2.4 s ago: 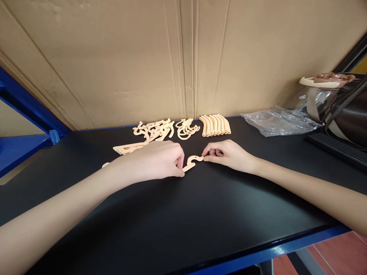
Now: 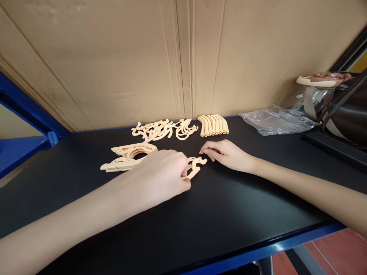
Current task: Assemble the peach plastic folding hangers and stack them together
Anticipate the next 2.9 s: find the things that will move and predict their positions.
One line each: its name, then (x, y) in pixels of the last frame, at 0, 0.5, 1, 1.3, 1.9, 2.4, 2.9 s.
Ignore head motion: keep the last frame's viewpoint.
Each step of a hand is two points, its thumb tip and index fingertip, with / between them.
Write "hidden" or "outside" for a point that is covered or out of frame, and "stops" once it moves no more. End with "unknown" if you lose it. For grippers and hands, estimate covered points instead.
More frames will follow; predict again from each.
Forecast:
left hand: (178, 180)/(177, 184) (175, 175)/(171, 183) (178, 177)/(170, 181) (177, 174)/(170, 178) (183, 167)/(173, 170) (179, 132)/(174, 135) (179, 133)/(177, 139)
right hand: (205, 150)/(200, 155) (203, 155)/(202, 158) (203, 156)/(201, 157) (202, 158)/(202, 159) (200, 166)/(201, 160) (200, 161)/(201, 160) (201, 155)/(201, 153)

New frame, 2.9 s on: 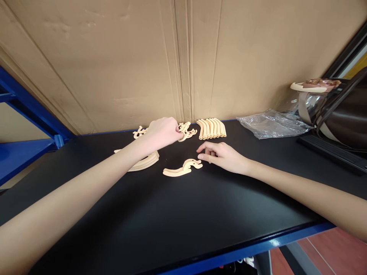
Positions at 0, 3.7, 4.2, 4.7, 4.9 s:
peach hanger hook: (183, 136) (191, 184) (191, 184) (189, 183) (188, 182)

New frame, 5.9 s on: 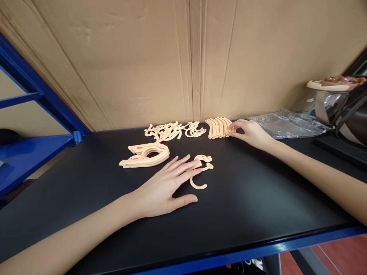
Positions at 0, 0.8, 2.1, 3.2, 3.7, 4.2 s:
peach curved hanger arm: hidden (231, 127) (226, 122) (202, 142) (204, 147) (204, 149)
peach curved hanger arm: hidden (228, 129) (224, 125) (202, 152) stops
left hand: (196, 199)/(205, 169) (197, 199)/(204, 169) (198, 199)/(205, 169) (191, 177)/(192, 159) (192, 177)/(190, 161) (192, 178)/(192, 162)
right hand: (229, 133)/(229, 131) (233, 131)/(231, 131) (236, 124)/(236, 120) (217, 147)/(206, 142) (218, 148)/(210, 147) (214, 153)/(210, 151)

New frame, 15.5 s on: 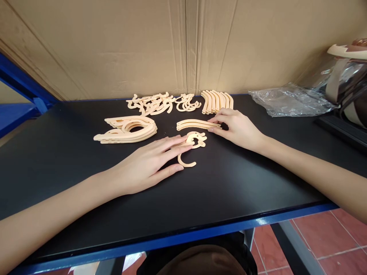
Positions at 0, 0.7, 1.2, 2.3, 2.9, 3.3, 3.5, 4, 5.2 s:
peach hanger hook: (185, 154) (185, 154) (185, 154) (183, 156) (181, 155) (180, 153) (179, 154) (180, 155) (219, 117)
peach curved hanger arm: (197, 125) (197, 125) (198, 127) (199, 124) (197, 122) (196, 128) (196, 130) (193, 129) (185, 153)
right hand: (210, 128)/(208, 125) (210, 127)/(206, 123) (211, 127)/(208, 125) (211, 126)/(213, 127) (209, 127)/(210, 127) (206, 130)/(210, 132) (206, 131)/(208, 132) (199, 156)/(193, 149) (212, 122)/(217, 128)

